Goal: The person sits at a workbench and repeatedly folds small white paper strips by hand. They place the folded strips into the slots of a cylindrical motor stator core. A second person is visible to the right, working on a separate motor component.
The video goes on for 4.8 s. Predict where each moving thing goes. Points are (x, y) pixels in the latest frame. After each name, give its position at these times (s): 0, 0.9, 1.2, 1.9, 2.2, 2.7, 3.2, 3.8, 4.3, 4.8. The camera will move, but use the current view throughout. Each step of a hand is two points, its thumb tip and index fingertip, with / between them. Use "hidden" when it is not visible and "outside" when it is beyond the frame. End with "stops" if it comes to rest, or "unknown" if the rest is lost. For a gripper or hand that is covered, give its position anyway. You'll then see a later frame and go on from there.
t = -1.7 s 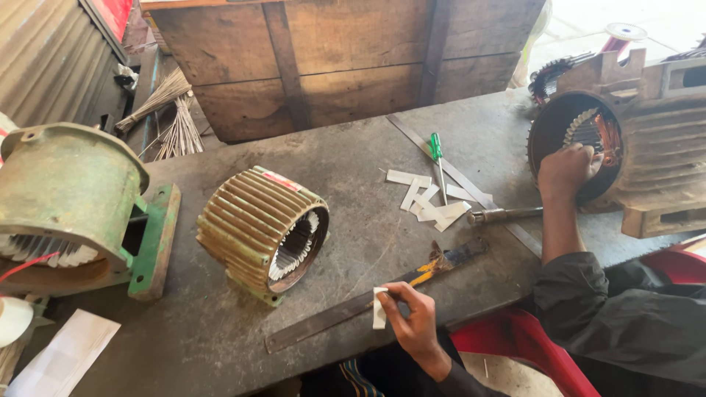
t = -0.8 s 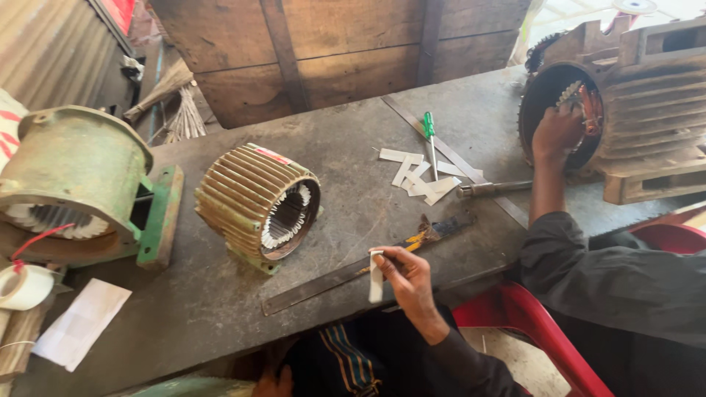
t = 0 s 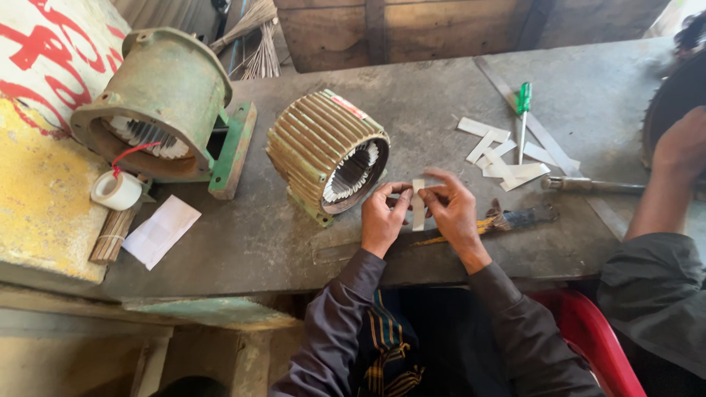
white paper strip: (418, 205) (422, 207) (421, 205) (422, 205) (422, 206) (422, 206) (424, 207) (423, 208) (420, 209) (450, 191)
left hand: (411, 190)/(412, 189) (418, 187)/(417, 181) (416, 189)/(416, 178) (417, 188)/(416, 180) (417, 187)/(415, 180) (417, 187)/(416, 182) (416, 189)/(417, 185) (419, 190)/(417, 189) (415, 190)/(416, 189) (431, 203)/(434, 205)
right hand: (421, 191)/(425, 175) (426, 185)/(428, 183) (425, 188)/(425, 181) (426, 187)/(426, 180) (426, 186)/(426, 180) (427, 186)/(427, 181) (429, 187)/(430, 183) (430, 191)/(428, 187) (432, 190)/(425, 187) (472, 171)/(469, 174)

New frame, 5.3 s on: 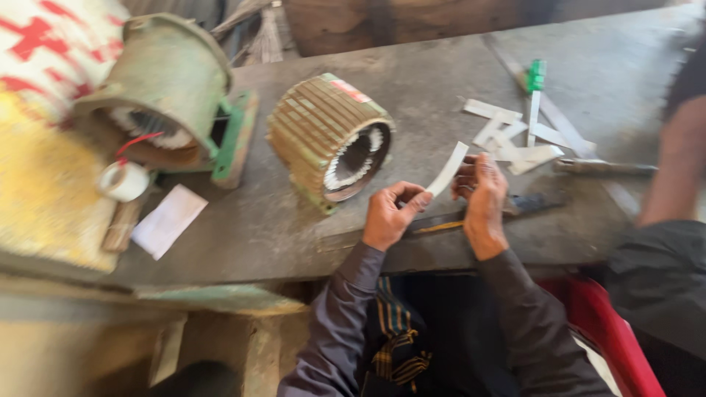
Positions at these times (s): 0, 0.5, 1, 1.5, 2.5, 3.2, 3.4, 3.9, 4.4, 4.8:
white paper strip: (447, 171) (248, 219) (245, 203) stops
white paper strip: (506, 148) (506, 148) (510, 140) (489, 152) (425, 204) (427, 225) (434, 218) (438, 208) stops
left hand: (429, 195)/(426, 193) (250, 243)/(253, 243) (342, 222)/(344, 224) (375, 210)/(378, 206) (424, 180)/(426, 177) (435, 201)/(428, 171) (429, 194)/(424, 166) (423, 179)/(425, 176) (426, 184)/(428, 180) (428, 186)/(429, 180)
right hand: (484, 156)/(467, 161) (483, 161)/(466, 170) (510, 143)/(524, 126) (493, 167)/(506, 148) (439, 173)/(436, 163) (458, 156)/(442, 153) (456, 165)/(443, 161) (436, 189)/(436, 183) stops

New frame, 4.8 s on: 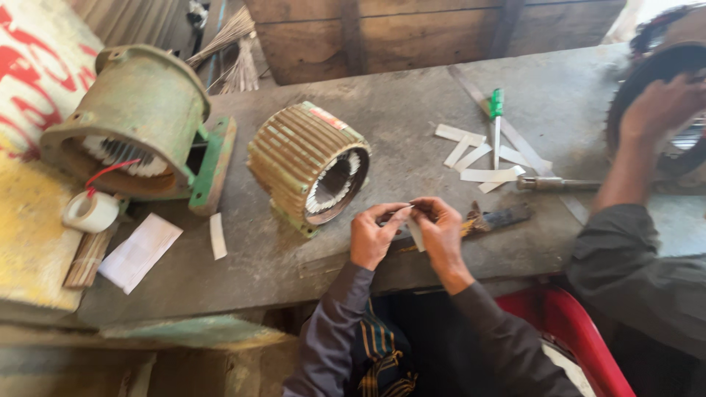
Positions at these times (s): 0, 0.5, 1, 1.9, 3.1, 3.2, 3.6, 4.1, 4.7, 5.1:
white paper strip: (416, 229) (397, 212) (404, 228) (405, 231) (391, 379) (391, 379) hidden hidden hidden hidden
left hand: (406, 210)/(406, 205) (398, 202)/(396, 197) (399, 205)/(397, 198) (398, 207)/(397, 201) (420, 200)/(420, 196) (419, 198)/(420, 194) (412, 202)/(413, 197) (411, 201)/(411, 197) (406, 197)/(407, 193) (411, 201)/(412, 196)
right hand: (413, 210)/(412, 203) (401, 202)/(399, 194) (407, 204)/(405, 197) (407, 208)/(409, 201) (421, 373)/(418, 353) (411, 372)/(406, 342) (405, 378)/(398, 360) (451, 321)/(448, 315) (371, 340)/(370, 335) (395, 321)/(393, 314)

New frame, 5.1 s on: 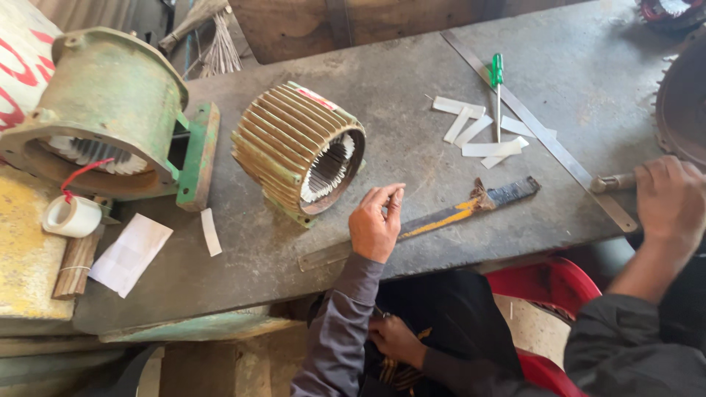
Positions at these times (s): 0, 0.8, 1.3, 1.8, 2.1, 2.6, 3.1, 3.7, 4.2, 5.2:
white paper strip: hidden hidden (406, 276) (398, 208) (396, 212) (400, 213) (403, 212) (439, 319) hidden hidden
left hand: (401, 190)/(402, 185) (403, 195)/(404, 189) (390, 190)/(393, 182) (383, 185)/(387, 181) (394, 192)/(388, 183) (391, 194)/(388, 184) stops
right hand: (393, 309)/(390, 302) (592, 199)/(594, 184) (413, 268)/(405, 254) (396, 194)/(396, 189) (397, 195)/(395, 186) (398, 193)/(394, 185) (397, 191)/(395, 184) (415, 194)/(414, 188) (415, 312)/(409, 295) (403, 315)/(405, 307)

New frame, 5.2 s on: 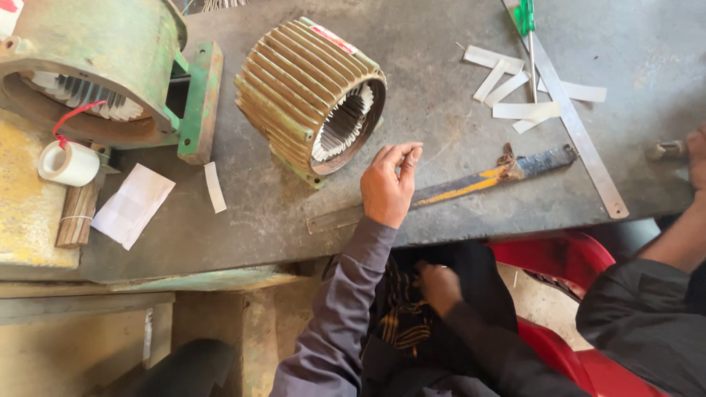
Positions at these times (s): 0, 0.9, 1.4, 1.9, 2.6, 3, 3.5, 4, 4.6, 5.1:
white paper strip: hidden (434, 113) (441, 129) (442, 135) (445, 139) (443, 140) (443, 143) (443, 147) stops
left hand: (418, 150)/(418, 146) (427, 101)/(427, 99) (442, 98)/(438, 95) (440, 107)/(437, 99) (439, 108)/(439, 100) (438, 111)/(437, 104) (437, 108)/(435, 106) (442, 113)/(439, 112) (439, 117)/(440, 116) (439, 119)/(442, 117)
right hand: (417, 279)/(419, 270) (454, 104)/(455, 92) (449, 107)/(452, 102) (447, 111)/(448, 104) (449, 109)/(451, 102) (449, 107)/(449, 101) (450, 110)/(450, 106) (452, 113)/(450, 109) (456, 115)/(450, 114) (453, 116)/(448, 115)

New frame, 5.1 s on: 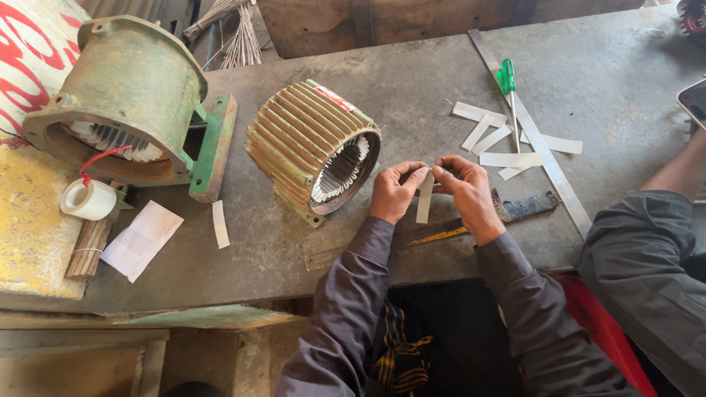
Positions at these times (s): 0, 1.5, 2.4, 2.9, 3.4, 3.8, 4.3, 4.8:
white paper strip: (425, 196) (433, 185) (432, 185) (427, 187) (427, 197) (425, 199) (422, 214) (427, 188)
left hand: (425, 170)/(428, 168) (427, 171)/(425, 161) (432, 174)/(425, 160) (430, 175)/(425, 172) (428, 171)/(426, 168) (419, 168)/(415, 162) (417, 168)/(413, 161) (428, 173)/(425, 164)
right hand: (436, 168)/(432, 167) (436, 170)/(438, 161) (439, 168)/(442, 162) (445, 171)/(447, 147) (434, 175)/(434, 169) (428, 183)/(425, 173) (425, 190)/(421, 182) (444, 169)/(442, 154)

